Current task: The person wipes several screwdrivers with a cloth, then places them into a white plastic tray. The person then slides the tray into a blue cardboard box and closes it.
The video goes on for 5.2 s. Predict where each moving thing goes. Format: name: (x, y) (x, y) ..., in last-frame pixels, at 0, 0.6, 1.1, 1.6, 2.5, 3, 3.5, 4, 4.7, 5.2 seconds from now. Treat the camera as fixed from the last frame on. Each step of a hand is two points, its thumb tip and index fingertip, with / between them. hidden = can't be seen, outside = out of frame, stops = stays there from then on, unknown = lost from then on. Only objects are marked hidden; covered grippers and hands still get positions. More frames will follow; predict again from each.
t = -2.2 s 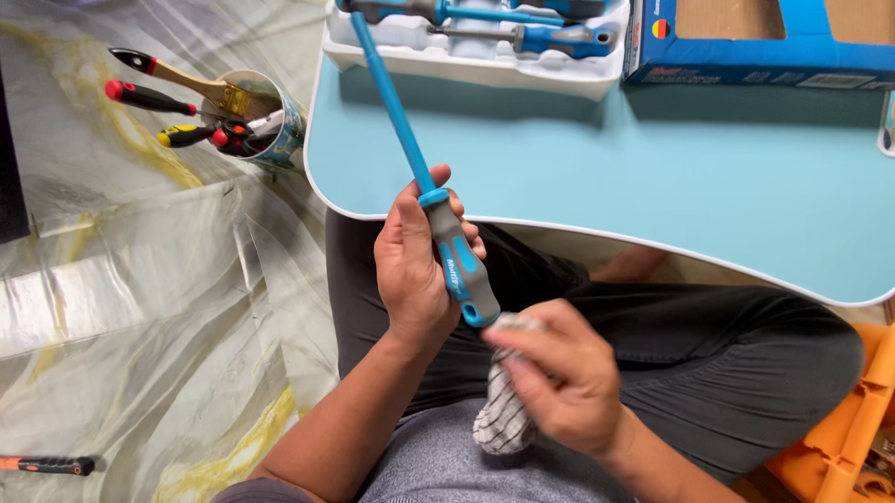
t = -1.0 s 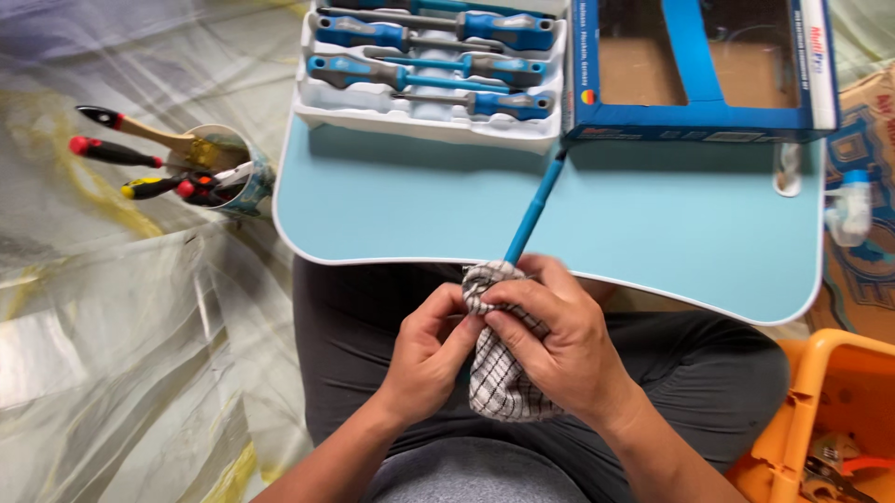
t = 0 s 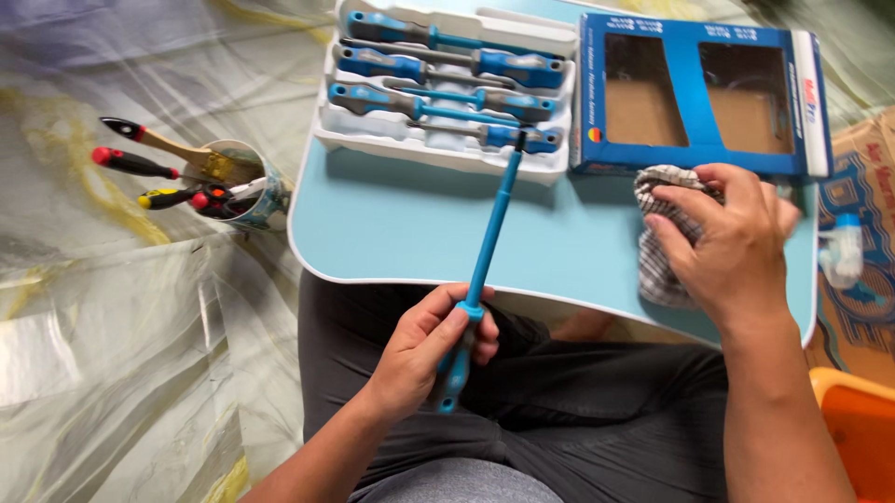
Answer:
large teal flathead screwdriver: (477, 286) (569, 232) (625, 213) (638, 191) (515, 308) (454, 280) (443, 258) (450, 270) (315, 190) (320, 169)
checkered cloth: (663, 240) (686, 232) stops
white plastic screwdriver tray: (447, 92) (447, 92) (445, 130) (444, 165) (452, 174) stops
blue screwdriver with grey shaft: (424, 70) (424, 70) (424, 70) (424, 70) (424, 70) (424, 70) (424, 70) (424, 70) (396, 146) (412, 118)
left hand: (462, 310)/(490, 294) (486, 245)/(477, 206) (449, 213)/(454, 196) (459, 249)/(460, 229) (432, 335)/(423, 289) (378, 299)/(358, 257) (370, 281)/(343, 237) (376, 300)/(363, 244) (275, 253)/(258, 227) (281, 235)/(267, 210)
right hand: (652, 213)/(663, 187) (555, 288)/(553, 247) (605, 258)/(587, 251) (634, 239)/(601, 230) (504, 342)/(508, 285) (577, 279)/(567, 266) (559, 265)/(559, 246) (568, 265)/(563, 247) (454, 167)/(449, 154) (469, 147)/(469, 137)

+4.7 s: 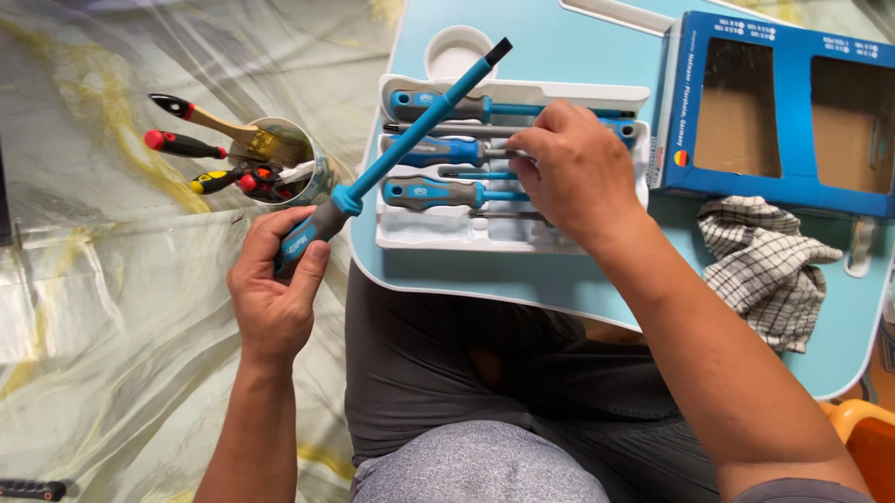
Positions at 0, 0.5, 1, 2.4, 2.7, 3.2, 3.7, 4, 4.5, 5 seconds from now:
large teal flathead screwdriver: (372, 176) (379, 155) (501, 196) (514, 147) (513, 149) (514, 145) (517, 145) (518, 144) (511, 147) (501, 149)
blue screwdriver with grey shaft: (481, 152) (509, 125) (722, 155) (709, 146) (704, 155) (691, 224) (690, 294) (845, 231) (812, 276) (764, 263)
left hand: (327, 241)/(310, 211) (334, 223)/(320, 194) (419, 230)/(418, 187) (437, 164)/(437, 115) (409, 158)/(413, 104) (407, 154)/(406, 102) (410, 152)/(410, 109) (413, 154)/(412, 110) (407, 159)/(396, 113) (391, 166)/(382, 122)
right hand: (518, 160)/(515, 146) (538, 141)/(541, 131) (708, 165)/(676, 170) (663, 152)/(666, 139) (663, 156)/(666, 144) (674, 221)/(671, 210) (660, 282)/(664, 272) (784, 239)/(788, 228) (790, 280)/(798, 282) (746, 273)/(755, 270)

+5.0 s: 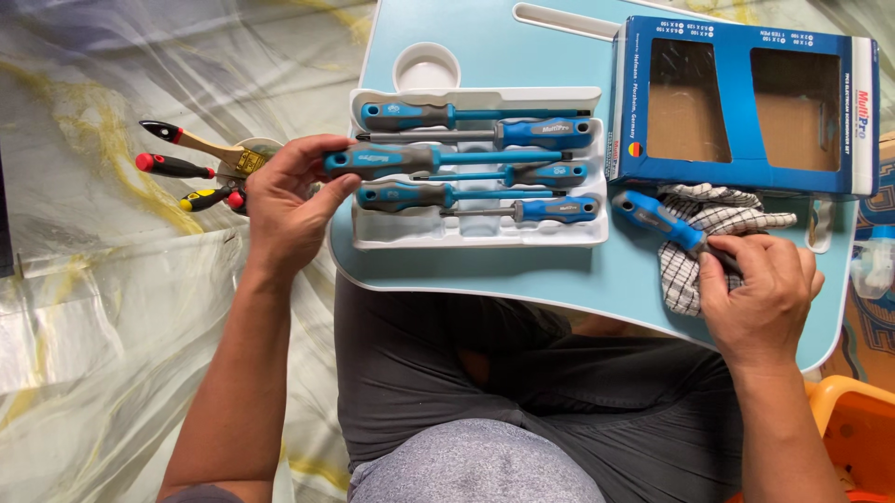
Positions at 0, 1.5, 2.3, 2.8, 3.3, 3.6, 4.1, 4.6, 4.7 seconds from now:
large teal flathead screwdriver: (459, 158) (391, 83) (460, 104) (487, 113) (483, 117) stops
blue screwdriver with grey shaft: (698, 243) hidden (700, 265) stops
teal screwdriver with grey grip: (459, 115) (467, 117) (704, 42) (640, 67) (604, 83) (603, 83) (600, 86) (493, 142) (476, 150)
left hand: (357, 180)/(345, 140) (277, 143)/(256, 113) (347, 129)/(333, 96) (390, 127)/(380, 96) (391, 134)/(384, 106) (390, 137)/(385, 106) (385, 130)/(382, 107) (385, 177)/(374, 123) (397, 190)/(388, 135)
right hand: (706, 262)/(714, 259) (482, 118)/(483, 109) (667, 62)/(661, 79) (604, 100)/(610, 97) (585, 116)/(593, 110) (584, 117)/(594, 106) (591, 112)/(594, 109) (513, 158)/(503, 145) (497, 166)/(486, 150)

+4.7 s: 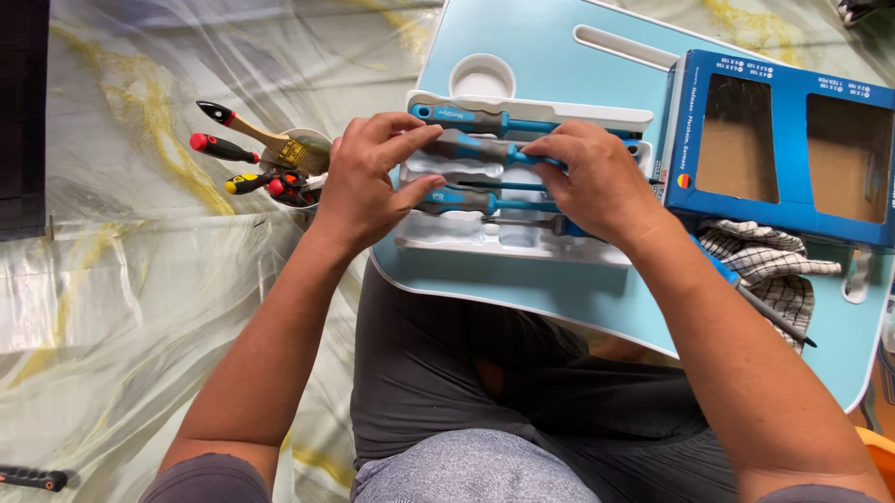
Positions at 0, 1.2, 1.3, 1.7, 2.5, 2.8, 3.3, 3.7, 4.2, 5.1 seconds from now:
blue screwdriver with grey shaft: (733, 282) (733, 282) (733, 282) (733, 282) (733, 282) (733, 282) (733, 282) (733, 282) (730, 282) (605, 348)
teal screwdriver with grey grip: (517, 154) (506, 161) (502, 161) (505, 166) (500, 167) (497, 167) (508, 161) stops
left hand: (438, 185)/(437, 131) (429, 174)/(423, 142) (427, 175)/(422, 145) (422, 178)/(420, 152) (419, 177)/(415, 151) (416, 171)/(404, 136) (409, 155)/(400, 134) (450, 254)/(439, 206) (445, 247)/(444, 221) (557, 369)/(555, 307)
right hand: (536, 170)/(528, 154) (631, 166)/(630, 159) (620, 166)/(619, 159) (532, 174)/(533, 162) (525, 177)/(527, 167) (570, 163)/(571, 150) (622, 184)/(619, 164) (758, 215)/(755, 198) (698, 293)/(723, 274) (585, 360)/(585, 333)

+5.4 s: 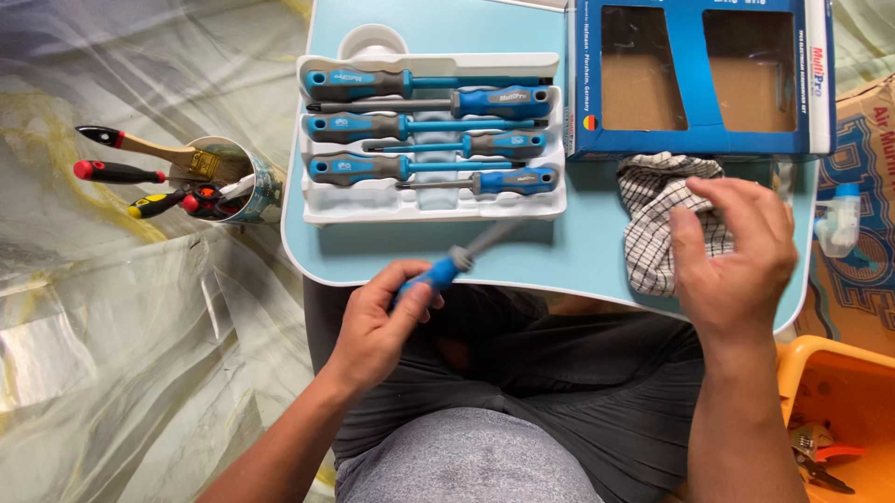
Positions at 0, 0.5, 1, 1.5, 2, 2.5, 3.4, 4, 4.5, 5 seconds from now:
checkered cloth: (663, 221) (627, 247) (625, 208) (576, 272) (448, 329) (429, 304) (482, 286) (557, 265) (541, 311) (508, 294)
blue screwdriver with grey shaft: (459, 260) (483, 236) (515, 307) (503, 309) (411, 227) (423, 249) (473, 305) (474, 314) (477, 328) (462, 300)
left hand: (431, 286)/(442, 274) (453, 267)/(485, 241) (494, 337)/(510, 306) (480, 324)/(502, 317) (402, 248)/(435, 216) (409, 266)/(443, 237) (457, 321)/(486, 305) (460, 323)/(489, 306) (464, 329)/(487, 321) (444, 308)/(468, 290)
right hand: (659, 215)/(684, 181) (627, 259)/(636, 222) (622, 179)/(622, 160) (593, 217)/(576, 206) (466, 347)/(446, 309) (454, 331)/(436, 290) (488, 263)/(485, 233) (563, 217)/(554, 187) (560, 238)/(533, 239) (541, 259)/(539, 217)

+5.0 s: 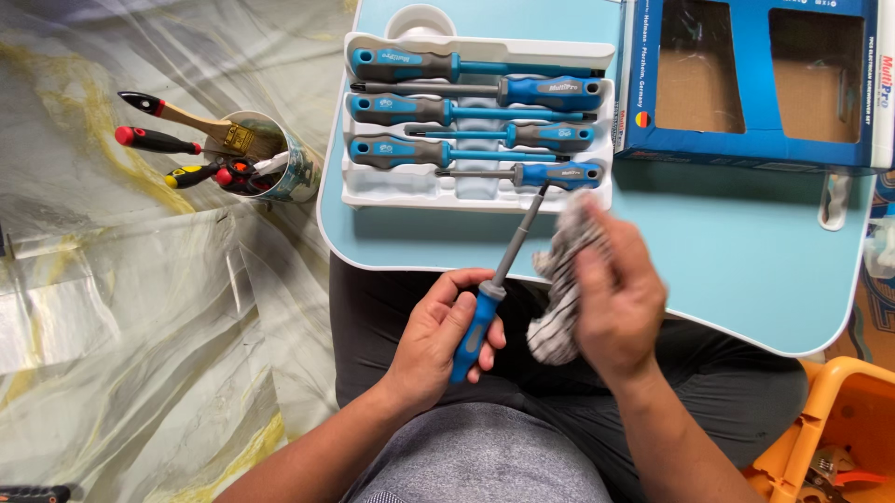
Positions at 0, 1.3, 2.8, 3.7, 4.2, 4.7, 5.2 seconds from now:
checkered cloth: (562, 284) (520, 334) (574, 361) (666, 221) (690, 220) stops
white plastic screwdriver tray: (478, 123) (478, 123) (478, 123) (478, 123) (478, 123) (472, 125) (483, 153)
blue screwdriver with grey shaft: (492, 291) (490, 273) (430, 258) (370, 245) (430, 301) (340, 204) (357, 223)
left hand: (469, 298)/(494, 282) (491, 300)/(486, 258) (432, 279)/(439, 233) (377, 259)/(377, 227) (428, 331)/(415, 287) (344, 214)/(340, 184) (358, 254)/(344, 194)
right hand: (575, 254)/(576, 210) (507, 282)/(495, 254) (522, 326)/(490, 293) (667, 234)/(699, 186) (618, 268)/(629, 219) (530, 236)/(525, 218) (553, 258)/(556, 243)

